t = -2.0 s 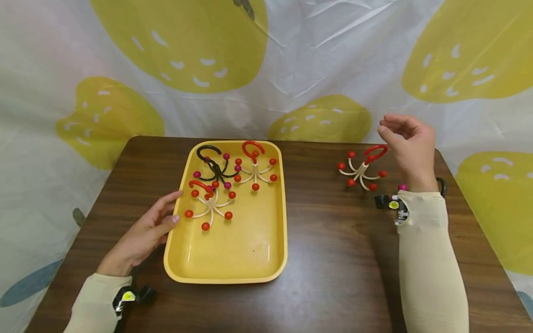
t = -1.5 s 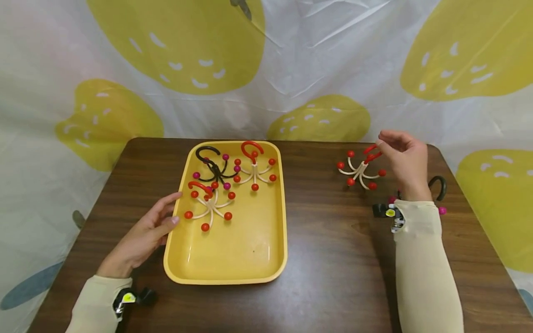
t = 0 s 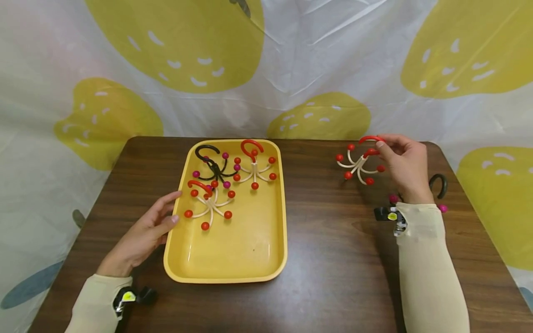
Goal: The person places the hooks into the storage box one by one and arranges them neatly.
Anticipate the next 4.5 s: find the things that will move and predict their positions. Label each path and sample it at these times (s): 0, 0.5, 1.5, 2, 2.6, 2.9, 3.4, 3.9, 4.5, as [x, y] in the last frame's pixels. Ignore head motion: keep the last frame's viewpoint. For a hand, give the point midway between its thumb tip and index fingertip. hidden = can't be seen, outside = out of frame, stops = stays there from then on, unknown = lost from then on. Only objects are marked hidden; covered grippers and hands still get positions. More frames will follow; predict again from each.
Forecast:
cream and red multi-prong hook: [361, 162] [357, 162] [334, 168] [318, 170] [292, 177] [277, 184] [259, 192] [252, 195] [251, 198]
right hand: [373, 142] [370, 140] [346, 142] [328, 146] [302, 150] [284, 157] [264, 166] [256, 170] [255, 176]

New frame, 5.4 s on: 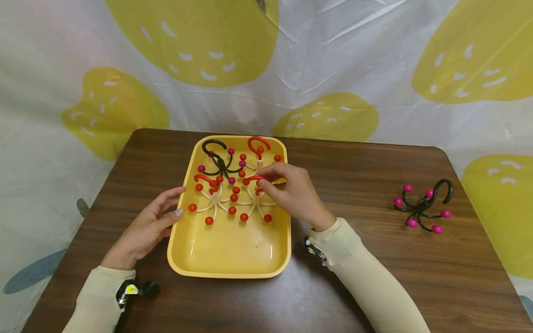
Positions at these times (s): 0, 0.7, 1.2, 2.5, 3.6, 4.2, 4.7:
right hand: [262, 179] [268, 175] [277, 172] [335, 160] [399, 167] [443, 170] [439, 180]

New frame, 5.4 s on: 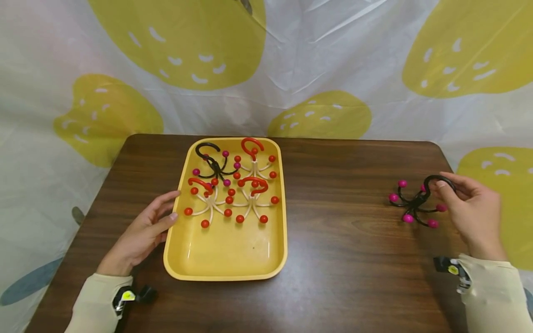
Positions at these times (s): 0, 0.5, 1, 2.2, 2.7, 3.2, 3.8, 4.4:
black and pink multi-prong hook: [419, 200] [419, 197] [409, 194] [371, 186] [347, 186] [323, 185] [293, 194] [259, 209]
right hand: [428, 178] [428, 176] [420, 172] [384, 160] [360, 159] [335, 157] [299, 168] [256, 186]

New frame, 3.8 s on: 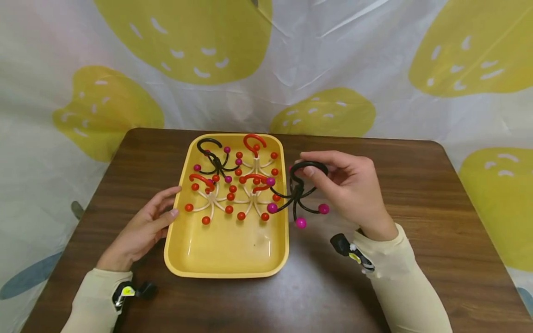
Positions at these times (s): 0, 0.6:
black and pink multi-prong hook: [298, 191] [262, 206]
right hand: [304, 166] [260, 183]

